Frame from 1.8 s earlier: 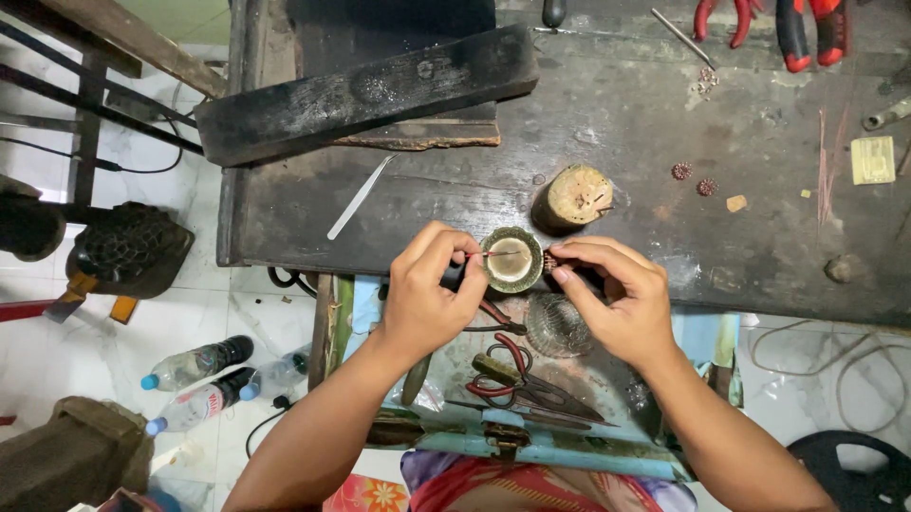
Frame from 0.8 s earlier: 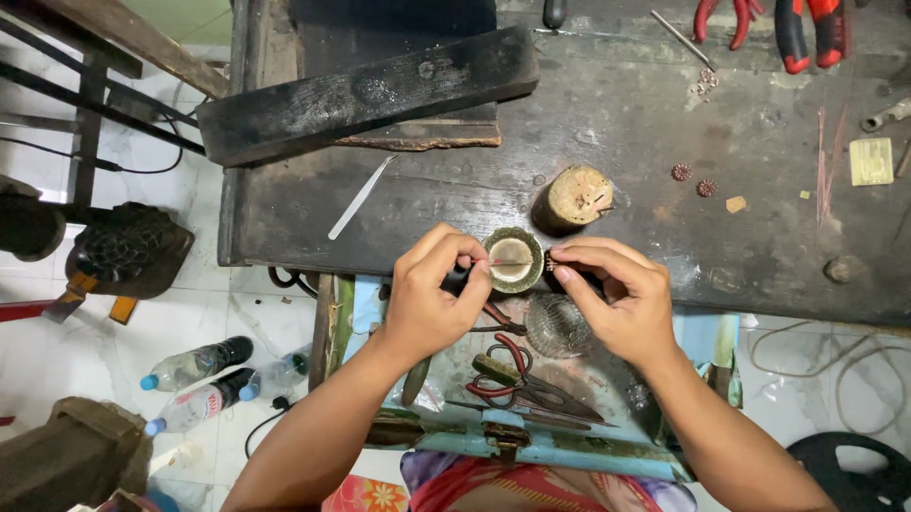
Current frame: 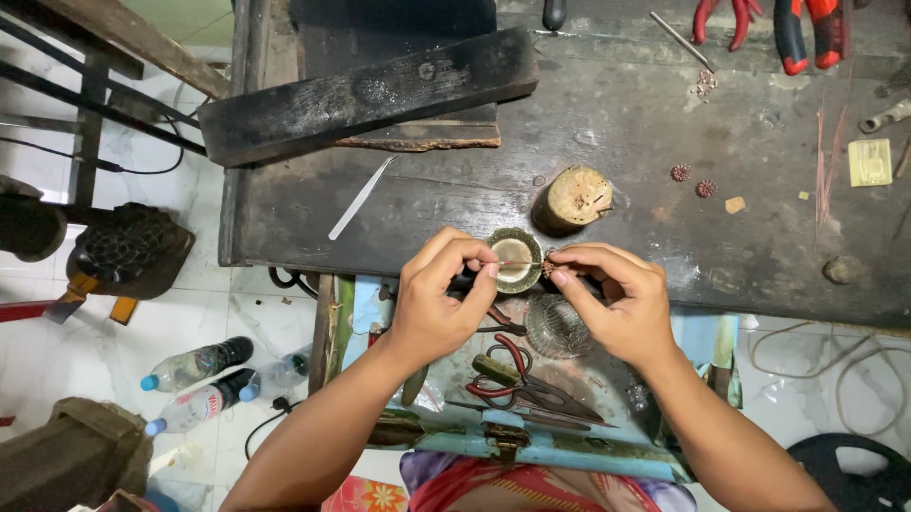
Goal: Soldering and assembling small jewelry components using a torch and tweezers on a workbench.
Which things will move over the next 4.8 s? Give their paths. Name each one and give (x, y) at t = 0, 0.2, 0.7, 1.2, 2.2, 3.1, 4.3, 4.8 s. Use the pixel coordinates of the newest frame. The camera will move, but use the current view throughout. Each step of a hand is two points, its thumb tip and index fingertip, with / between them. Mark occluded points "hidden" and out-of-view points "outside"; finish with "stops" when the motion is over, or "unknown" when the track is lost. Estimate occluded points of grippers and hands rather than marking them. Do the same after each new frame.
thin copper wire applicator: (517, 263) (517, 263) (517, 263) (517, 262) (500, 256) (500, 253) (509, 261) (516, 263)

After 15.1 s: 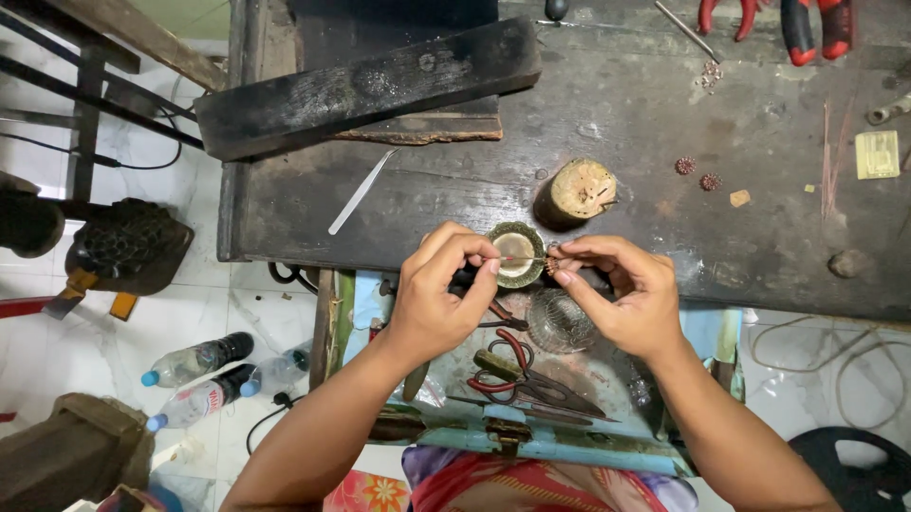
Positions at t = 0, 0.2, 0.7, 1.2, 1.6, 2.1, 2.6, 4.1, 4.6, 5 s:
thin copper wire applicator: (520, 257) (519, 258) (504, 250) (507, 258) (518, 258) (520, 259) (519, 260) (499, 249) stops
small beaded copper ornament: (552, 265) (552, 265) (553, 260) (551, 261) (551, 264) (551, 265) (551, 266) (560, 287) (565, 274) (573, 251)
left hand: (492, 261)/(495, 258) (492, 261)/(495, 258) (481, 254)/(481, 254) (483, 258)/(483, 260) (491, 261)/(494, 258) (493, 263)/(496, 261) (493, 262)/(496, 260) (474, 251)/(476, 253) stops
right hand: (559, 271)/(566, 249) (556, 271)/(564, 249) (560, 268)/(568, 247) (560, 269)/(566, 248) (558, 272)/(564, 251) (559, 272)/(565, 251) (559, 272)/(565, 251) (560, 293)/(576, 293) (570, 284)/(581, 277) (581, 255)/(588, 248)

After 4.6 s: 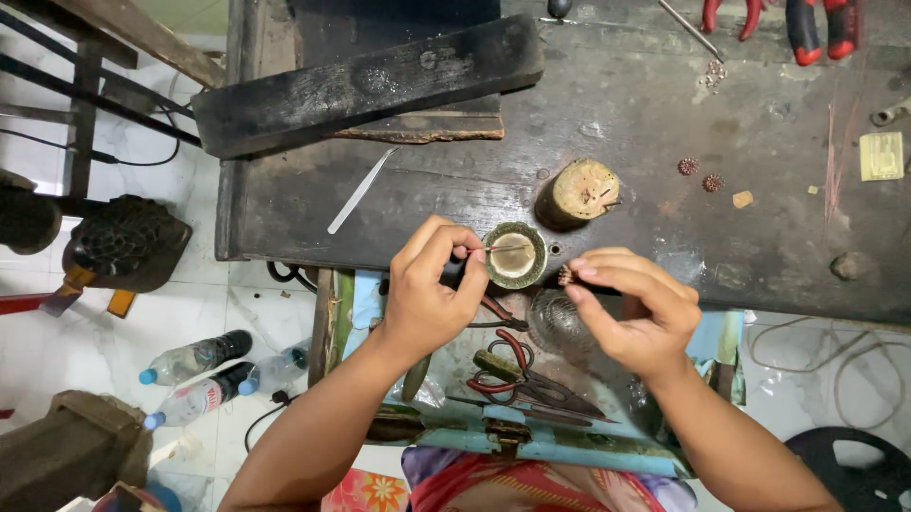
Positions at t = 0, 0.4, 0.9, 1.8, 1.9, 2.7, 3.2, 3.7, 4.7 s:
thin copper wire applicator: (501, 249) (503, 248) (504, 251) (508, 260) (508, 262) (519, 264) stops
small beaded copper ornament: (565, 274) (574, 251) (572, 254) (558, 256) (555, 259) stops
left hand: (478, 250)/(480, 252) (477, 250)/(480, 252) (478, 253)/(480, 255) (482, 259)/(482, 261) (485, 260)/(485, 262) (493, 264)/(493, 264) stops
right hand: (570, 284)/(582, 278) (582, 255)/(589, 248) (578, 257)/(586, 252) (563, 264)/(574, 251) (561, 266)/(573, 251) (558, 275)/(568, 258) stops

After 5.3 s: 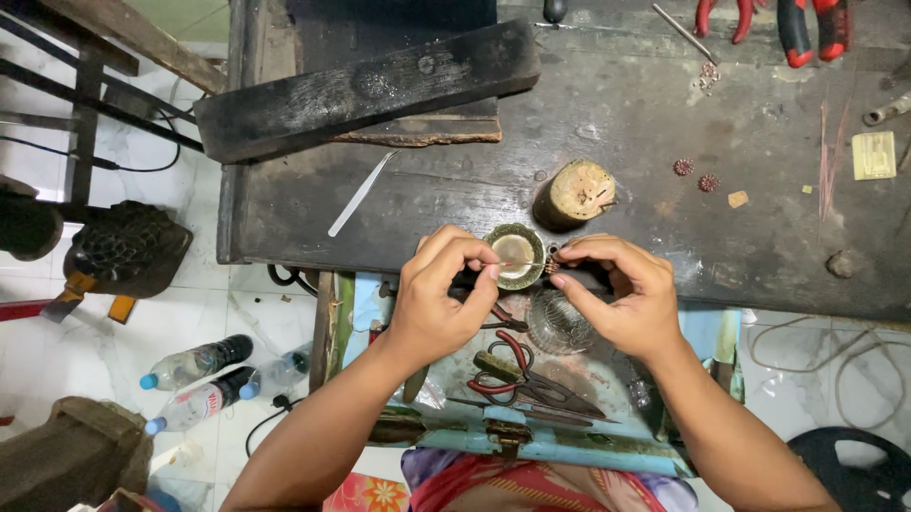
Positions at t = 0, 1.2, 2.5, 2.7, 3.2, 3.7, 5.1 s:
thin copper wire applicator: (520, 263) (518, 267) (501, 253) (501, 256) (506, 260) (509, 261) (519, 270)
left hand: (494, 265)/(494, 265) (494, 267)/(494, 267) (478, 254)/(480, 256) (479, 259)/(481, 259) (482, 259)/(482, 259) (485, 260)/(485, 260) (494, 266)/(491, 271)

